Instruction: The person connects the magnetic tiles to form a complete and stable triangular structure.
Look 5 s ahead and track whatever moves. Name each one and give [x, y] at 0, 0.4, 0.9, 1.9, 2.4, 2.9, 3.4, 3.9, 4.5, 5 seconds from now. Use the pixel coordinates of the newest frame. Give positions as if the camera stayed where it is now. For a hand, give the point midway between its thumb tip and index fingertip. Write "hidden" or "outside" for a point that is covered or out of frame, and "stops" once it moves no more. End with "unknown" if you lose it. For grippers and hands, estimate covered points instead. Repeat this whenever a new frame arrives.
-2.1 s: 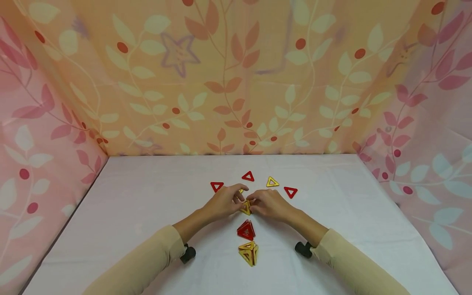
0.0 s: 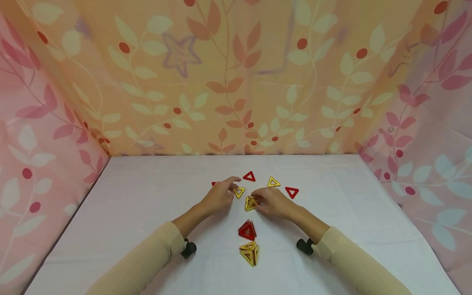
yellow triangular magnetic tile: [239, 192] [238, 192] [236, 194] [237, 203] [241, 203] [241, 203] [241, 202] [244, 202] [245, 202] [248, 202]
left hand: [236, 189] [236, 187] [235, 189] [235, 197] [238, 197] [239, 197] [240, 196] [242, 196] [245, 195] [248, 196]

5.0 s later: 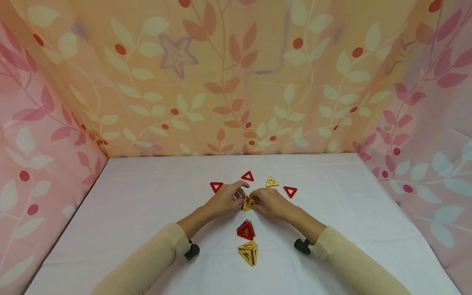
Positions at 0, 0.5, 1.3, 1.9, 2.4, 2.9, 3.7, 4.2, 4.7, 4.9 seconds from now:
yellow triangular magnetic tile: [246, 202] [247, 202] [249, 204] [250, 211] stops
red triangular magnetic tile: [216, 186] [216, 186] [216, 186] [216, 186] [216, 186] [216, 186] [225, 188] [231, 190] [236, 191] [237, 191]
yellow triangular magnetic tile: [271, 181] [271, 181] [271, 181] [271, 181] [271, 181] [271, 182] [261, 189] [255, 191] [251, 191] [249, 191]
left hand: [246, 196] [248, 197] [247, 199] [239, 195] [212, 181] [215, 182] [225, 185] [233, 187] [237, 187] [237, 187]
right hand: [249, 204] [249, 204] [249, 206] [255, 198] [274, 181] [273, 182] [261, 187] [254, 189] [250, 190] [249, 190]

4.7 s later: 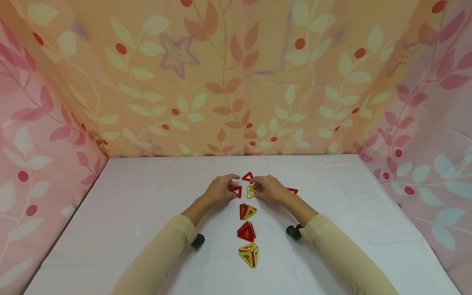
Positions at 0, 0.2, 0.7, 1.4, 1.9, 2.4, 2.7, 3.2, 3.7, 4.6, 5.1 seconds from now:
red triangular magnetic tile: [294, 191] [294, 191] [294, 191] [294, 191] [294, 191] [294, 191] [294, 191] [294, 191] [294, 191] [287, 192] [277, 194]
right hand: [251, 191] [249, 191] [248, 191] [248, 192] [249, 192] [249, 192] [249, 192] [252, 191] [282, 188] [286, 192] [276, 195]

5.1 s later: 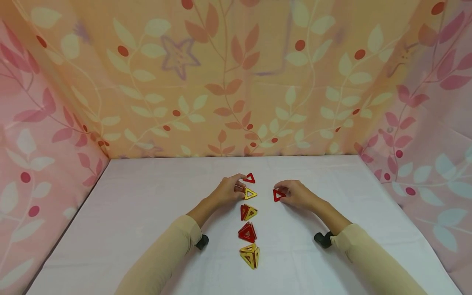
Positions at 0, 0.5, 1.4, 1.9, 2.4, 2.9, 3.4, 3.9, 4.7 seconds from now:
red triangular magnetic tile: [278, 195] [271, 196] [262, 198] [259, 200] [257, 201] [254, 201] stops
right hand: [276, 195] [269, 197] [260, 199] [258, 202] [257, 203] [257, 203] [256, 202] stops

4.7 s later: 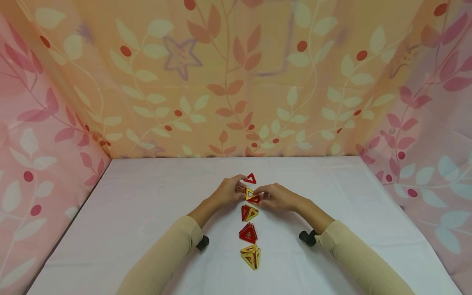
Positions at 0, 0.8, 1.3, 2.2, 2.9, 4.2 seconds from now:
red triangular magnetic tile: [254, 200] [253, 197] [252, 195] [252, 193] [251, 192] [248, 192]
right hand: [255, 201] [253, 197] [252, 195] [251, 194] [251, 194] [251, 178]

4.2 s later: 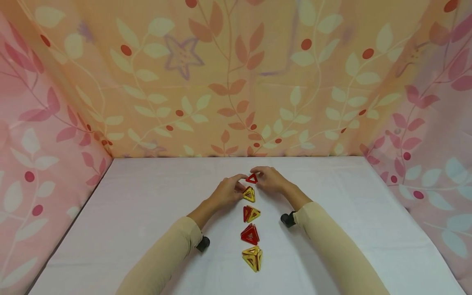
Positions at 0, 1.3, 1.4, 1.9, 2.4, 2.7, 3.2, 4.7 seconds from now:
red triangular magnetic tile: [252, 179] [260, 185] [262, 186] [263, 192] [260, 195] stops
right hand: [253, 178] [260, 187] [261, 188] [263, 195] [262, 195] [261, 195] [260, 195] [256, 190]

